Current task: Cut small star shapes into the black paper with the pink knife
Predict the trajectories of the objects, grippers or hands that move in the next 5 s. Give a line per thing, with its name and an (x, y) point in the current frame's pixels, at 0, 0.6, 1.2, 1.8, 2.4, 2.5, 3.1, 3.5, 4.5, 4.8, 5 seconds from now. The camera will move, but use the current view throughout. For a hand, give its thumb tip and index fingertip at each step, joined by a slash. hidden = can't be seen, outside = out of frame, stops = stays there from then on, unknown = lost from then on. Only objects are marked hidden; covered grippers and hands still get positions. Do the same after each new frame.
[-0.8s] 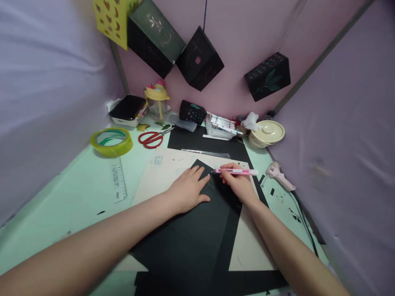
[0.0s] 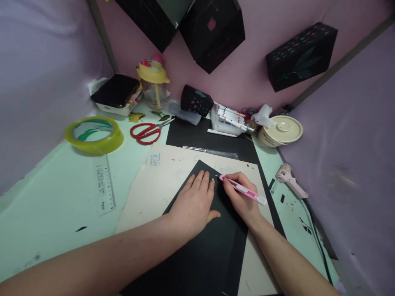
pink craft knife: (242, 189) (233, 184) (227, 183) (225, 187) (222, 193) stops
black paper sheet with star cutouts: (194, 247) (207, 246) (222, 243) stops
left hand: (219, 212)/(213, 180) (215, 211)/(204, 179) (214, 214)/(203, 185) (210, 215)/(205, 186) stops
right hand: (225, 180)/(224, 181) (217, 178)/(216, 178) (209, 176)/(208, 178) (208, 179)/(206, 179) (207, 183)/(205, 183) (207, 182)/(206, 183) (207, 182)/(209, 187) stops

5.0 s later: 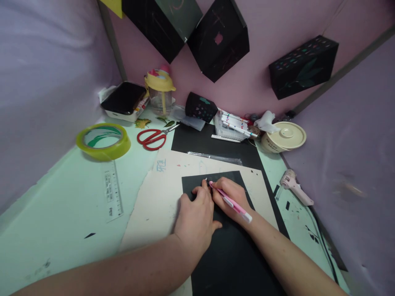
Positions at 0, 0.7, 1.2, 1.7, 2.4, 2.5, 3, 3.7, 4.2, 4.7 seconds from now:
pink craft knife: (230, 201) (230, 200) (229, 199) (234, 193) (254, 186) (254, 188) (258, 191) (259, 190) (257, 190) (255, 189)
black paper sheet with star cutouts: (228, 248) (228, 248) (227, 248) (227, 248) (196, 241) (195, 237) (187, 229) stops
left hand: (216, 221)/(210, 190) (215, 221)/(210, 191) (215, 221)/(210, 191) (215, 221)/(211, 191) (204, 215)/(219, 190) (208, 207)/(221, 190) (211, 188)/(222, 184) (221, 180)/(225, 179) (224, 179)/(224, 181) (222, 177)/(222, 180)
right hand: (214, 188)/(214, 194) (214, 188)/(213, 192) (213, 188)/(212, 191) (218, 184)/(216, 184) (237, 180)/(237, 182) (237, 182)/(237, 184) (241, 184)/(240, 186) (241, 183)/(240, 184) stops

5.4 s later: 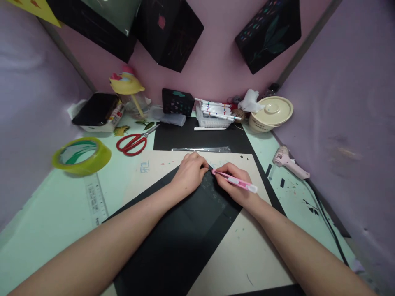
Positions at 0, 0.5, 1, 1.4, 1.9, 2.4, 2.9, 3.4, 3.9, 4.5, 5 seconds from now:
pink craft knife: (235, 180) (231, 188) (233, 185) (234, 183) (234, 183) (234, 180) (237, 183) (232, 187) (235, 182) stops

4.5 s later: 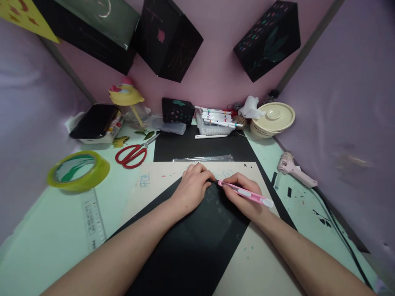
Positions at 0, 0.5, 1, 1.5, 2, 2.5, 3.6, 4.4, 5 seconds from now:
pink craft knife: (245, 193) (243, 195) (246, 190) (255, 187) (288, 274) (267, 281) (262, 280) (245, 253) (240, 243)
black paper sheet with star cutouts: (180, 238) (178, 240) (179, 239) (167, 263) (158, 272) (153, 275) stops
left hand: (209, 182)/(214, 181) (211, 178)/(211, 181) (211, 182)/(212, 178) (208, 239)/(224, 203) outside/(227, 267) outside/(227, 255) outside/(226, 252) stops
right hand: (224, 186)/(224, 187) (223, 189)/(222, 188) (225, 186)/(224, 185) (235, 183)/(234, 183) (250, 250)/(247, 245) (236, 251)/(232, 244) (235, 252)/(230, 245) (228, 233)/(223, 228) (227, 230)/(225, 218)

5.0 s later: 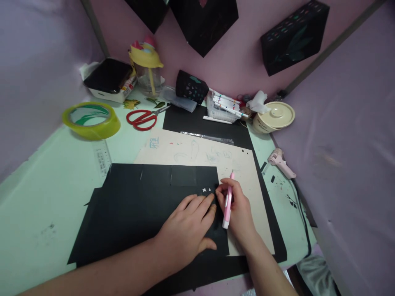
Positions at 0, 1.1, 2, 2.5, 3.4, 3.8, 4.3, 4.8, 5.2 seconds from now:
pink craft knife: (228, 201) (235, 198) (267, 215) (253, 193) (234, 163) (230, 169) (227, 174) (221, 181) (225, 178)
black paper sheet with star cutouts: (154, 214) (154, 213) (161, 212) (175, 213) (183, 212) (186, 209) stops
left hand: (218, 247)/(216, 208) (217, 244)/(216, 209) (213, 248)/(217, 208) (230, 217)/(225, 183) (204, 188)/(210, 173) stops
right hand: (220, 192)/(220, 183) (227, 188)/(233, 186) (254, 192)/(249, 186) unknown

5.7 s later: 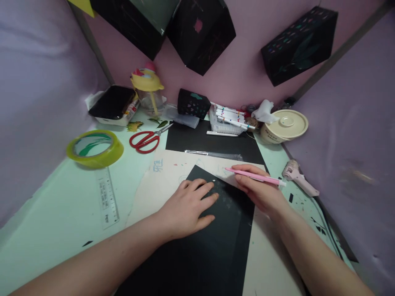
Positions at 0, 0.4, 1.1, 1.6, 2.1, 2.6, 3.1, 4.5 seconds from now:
pink craft knife: (256, 176) (241, 167) (238, 170) (238, 169) (240, 169) (237, 166) (237, 166) (225, 189)
right hand: (235, 175)/(233, 170) (226, 174)/(225, 174) (224, 177)/(223, 179) (224, 176)/(225, 177) (224, 173)/(226, 176) (221, 169)/(221, 176) (221, 170)/(221, 176) (217, 183)/(209, 179)

